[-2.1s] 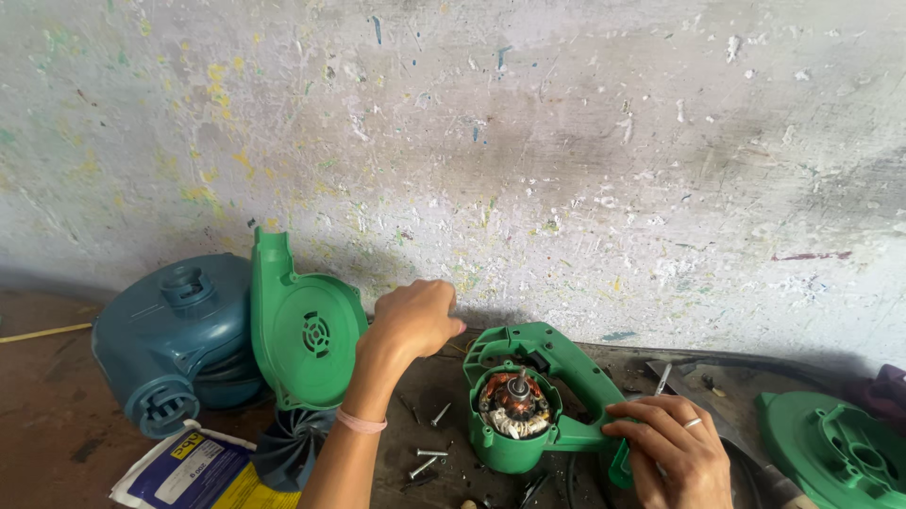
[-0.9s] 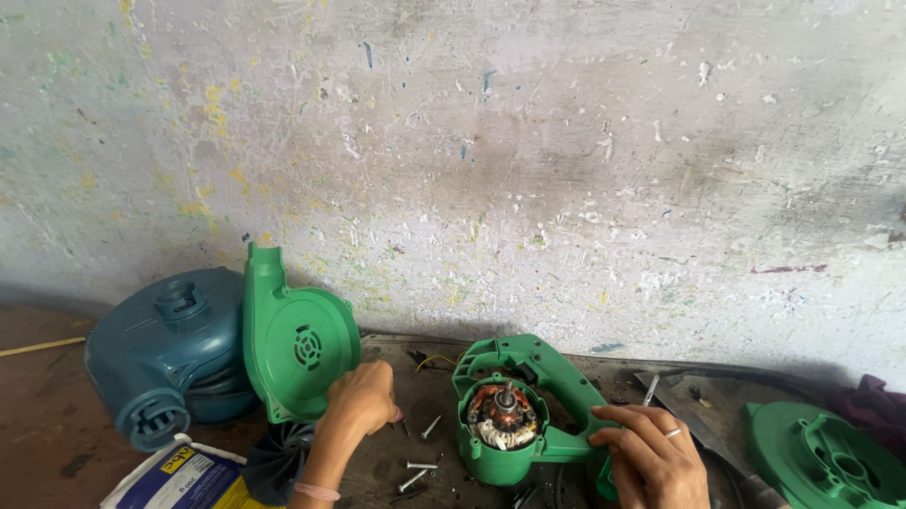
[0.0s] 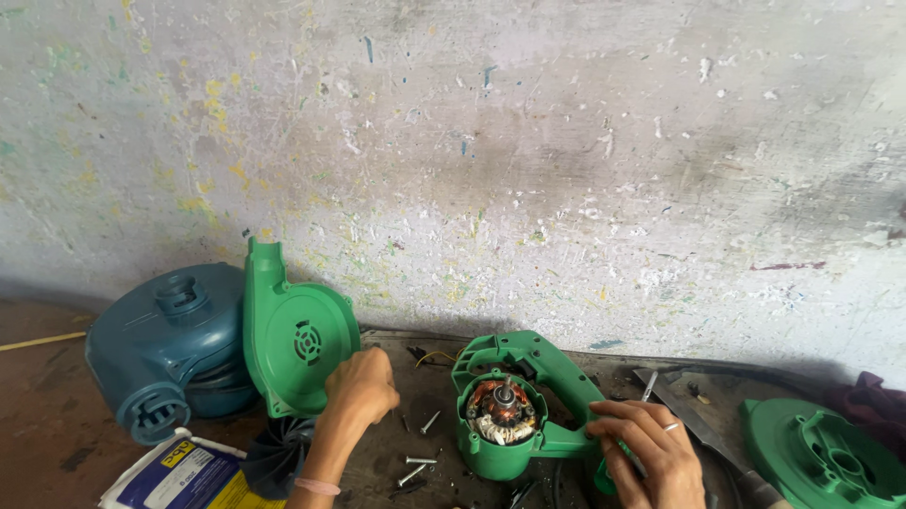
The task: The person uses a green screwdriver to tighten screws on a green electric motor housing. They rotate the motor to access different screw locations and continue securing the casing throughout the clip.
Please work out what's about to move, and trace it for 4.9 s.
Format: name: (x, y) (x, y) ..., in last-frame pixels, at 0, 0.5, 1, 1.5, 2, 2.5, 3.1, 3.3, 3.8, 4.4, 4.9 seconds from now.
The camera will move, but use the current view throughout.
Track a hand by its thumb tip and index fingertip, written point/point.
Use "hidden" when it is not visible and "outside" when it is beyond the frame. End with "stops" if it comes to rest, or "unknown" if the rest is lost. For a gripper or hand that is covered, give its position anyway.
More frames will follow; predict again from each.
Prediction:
left hand: (388, 403)/(386, 399) (549, 355)/(547, 343) (588, 359)/(584, 365) (584, 363)/(581, 372) (565, 374)/(580, 376) (568, 377)/(577, 376) (562, 384)/(564, 388) (582, 373)/(572, 375) (581, 376)/(579, 379) (403, 334)/(398, 330) (382, 359)/(385, 351)
right hand: (607, 443)/(597, 428) (617, 431)/(616, 399) (622, 420)/(613, 401) stops

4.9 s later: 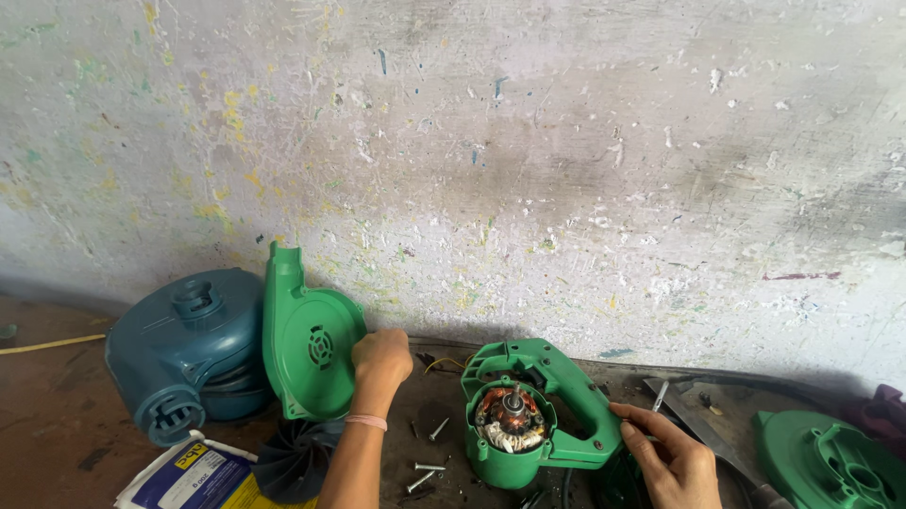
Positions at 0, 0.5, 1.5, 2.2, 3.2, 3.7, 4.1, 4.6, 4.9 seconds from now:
left hand: (394, 363)/(396, 355) (469, 324)/(480, 330) (553, 348)/(556, 337) (555, 355)/(566, 347) (538, 347)/(557, 351) (532, 348)/(560, 351) (558, 353)/(554, 345) (560, 351)/(532, 353) (561, 351)/(532, 348)
right hand: (628, 424)/(620, 412) (630, 428)/(621, 412) (629, 430)/(621, 419) (628, 430)/(619, 419) (629, 430)/(621, 419) (627, 430)/(618, 418) (626, 426)/(619, 420) (620, 415)/(603, 412) (606, 424)/(610, 408)

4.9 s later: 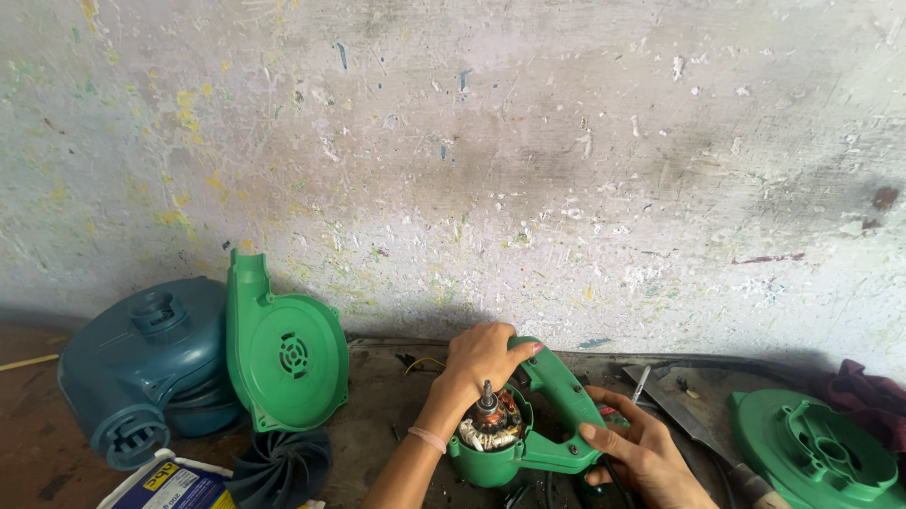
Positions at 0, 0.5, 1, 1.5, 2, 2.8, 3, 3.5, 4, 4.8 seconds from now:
green screwdriver: (616, 430) (616, 430) (616, 430) (616, 430) (616, 430) (616, 430) (616, 430) (616, 430) (616, 430) (633, 445)
left hand: (538, 347)/(510, 345) (521, 347)/(480, 372) (512, 345)/(473, 356) (513, 348)/(474, 353) (517, 353)/(496, 366) (497, 334)/(476, 339) (487, 336)/(489, 360) (489, 336)/(486, 359) (491, 350)/(493, 359) (479, 328)/(465, 340)
right hand: (585, 419)/(589, 401) (583, 438)/(591, 394) (555, 465)/(550, 412) (558, 456)/(550, 418) (593, 417)/(590, 398) (589, 426)/(587, 416) (591, 425)/(587, 414) (592, 425)/(591, 415) (597, 415)/(588, 411) (648, 452)/(612, 435)

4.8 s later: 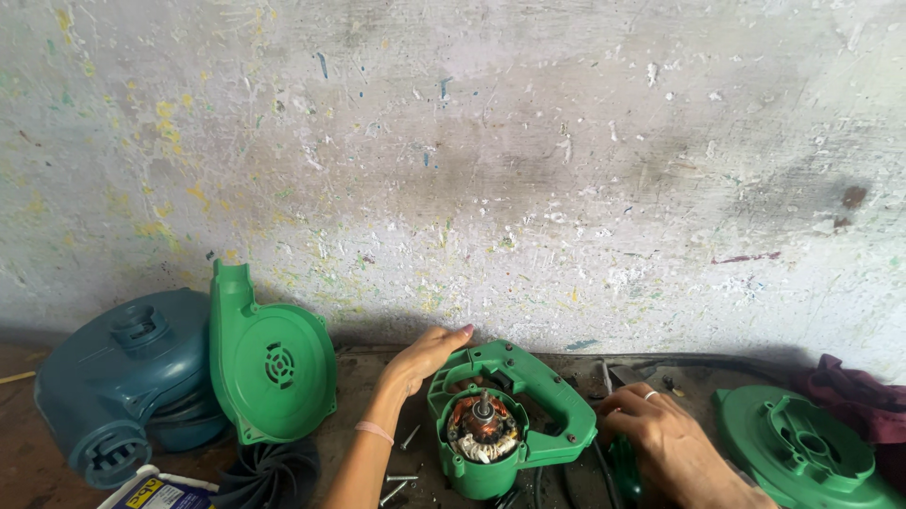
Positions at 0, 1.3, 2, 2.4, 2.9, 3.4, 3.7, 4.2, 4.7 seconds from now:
green motor housing with handle: (508, 416) (511, 420) (515, 418) (515, 419) (515, 417) (516, 417) (514, 426) (517, 437) (516, 438)
green screwdriver: (620, 441) (550, 269) (553, 276) (558, 273) (559, 272) (556, 277) (554, 281) (544, 295) (550, 296)
left hand: (469, 330)/(455, 342) (506, 375)/(511, 349) (508, 374)/(513, 349) (508, 375)/(515, 350) (510, 374)/(515, 349) (511, 377)/(514, 345) (505, 386)/(509, 354) (510, 410)/(521, 376) (512, 410)/(529, 379)
right hand: (636, 449)/(601, 433) (549, 273)/(556, 244) (542, 282)/(548, 252) (547, 277)/(553, 248) (543, 278)/(551, 251) (527, 290)/(543, 270) (519, 295)/(537, 275) (519, 293)/(544, 230) (528, 278)/(533, 233)

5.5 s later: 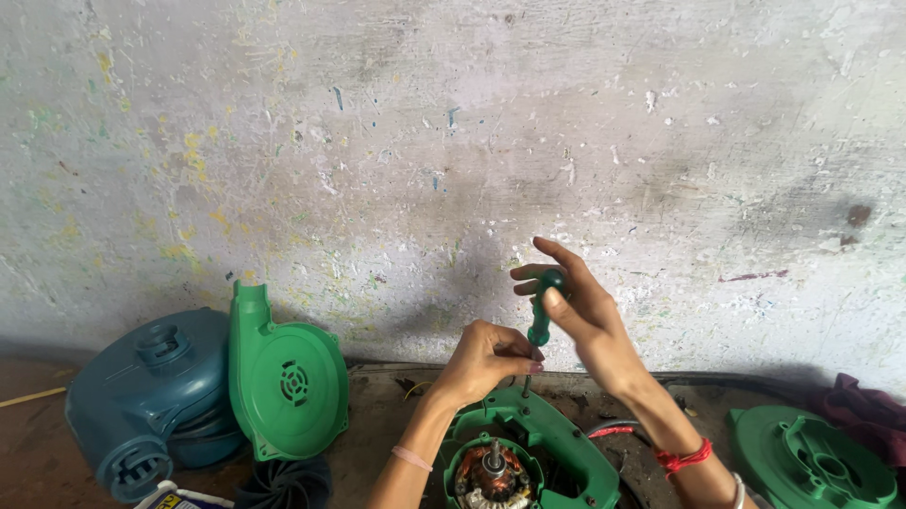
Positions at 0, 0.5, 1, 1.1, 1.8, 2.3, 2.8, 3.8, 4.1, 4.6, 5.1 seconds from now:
right hand: (542, 293)/(536, 245) (540, 303)/(546, 251) (529, 309)/(536, 251) (541, 303)/(539, 249) (551, 295)/(548, 253) (536, 310)/(546, 259) stops

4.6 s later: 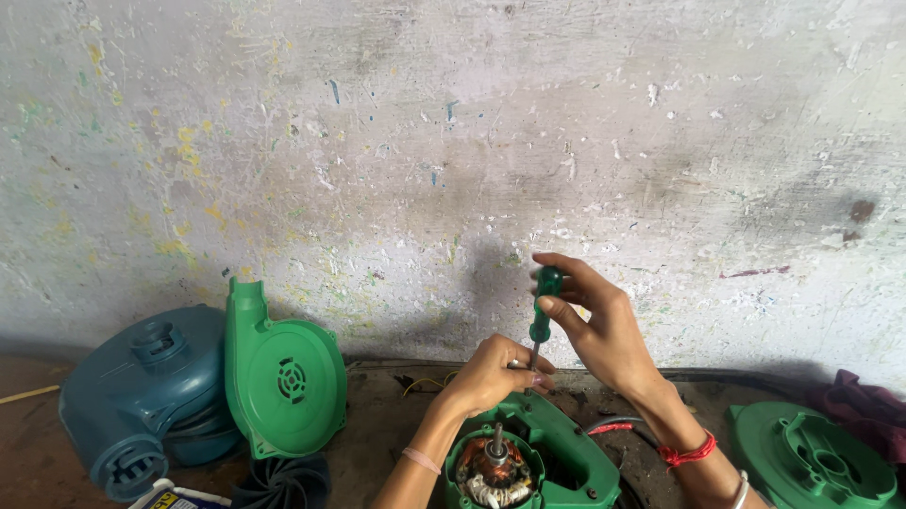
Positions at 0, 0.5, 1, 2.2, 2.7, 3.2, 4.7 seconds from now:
green motor housing with handle: (527, 452) (527, 452) (527, 452) (525, 454) (525, 454) (524, 454) (526, 476)
green screwdriver: (539, 329) (536, 328) (537, 331) (548, 325) (550, 331) (551, 334) (572, 353)
left hand: (540, 380)/(549, 374) (540, 379)/(549, 372) (540, 379)/(549, 372) (522, 411)/(526, 396) (522, 411)/(526, 394) (522, 411)/(529, 391) (572, 390)/(574, 379)
right hand: (538, 306)/(537, 257) (539, 305)/(536, 256) (539, 309)/(534, 261) (560, 297)/(548, 253) (543, 310)/(556, 265) (548, 313)/(553, 279) (605, 369)/(581, 349)

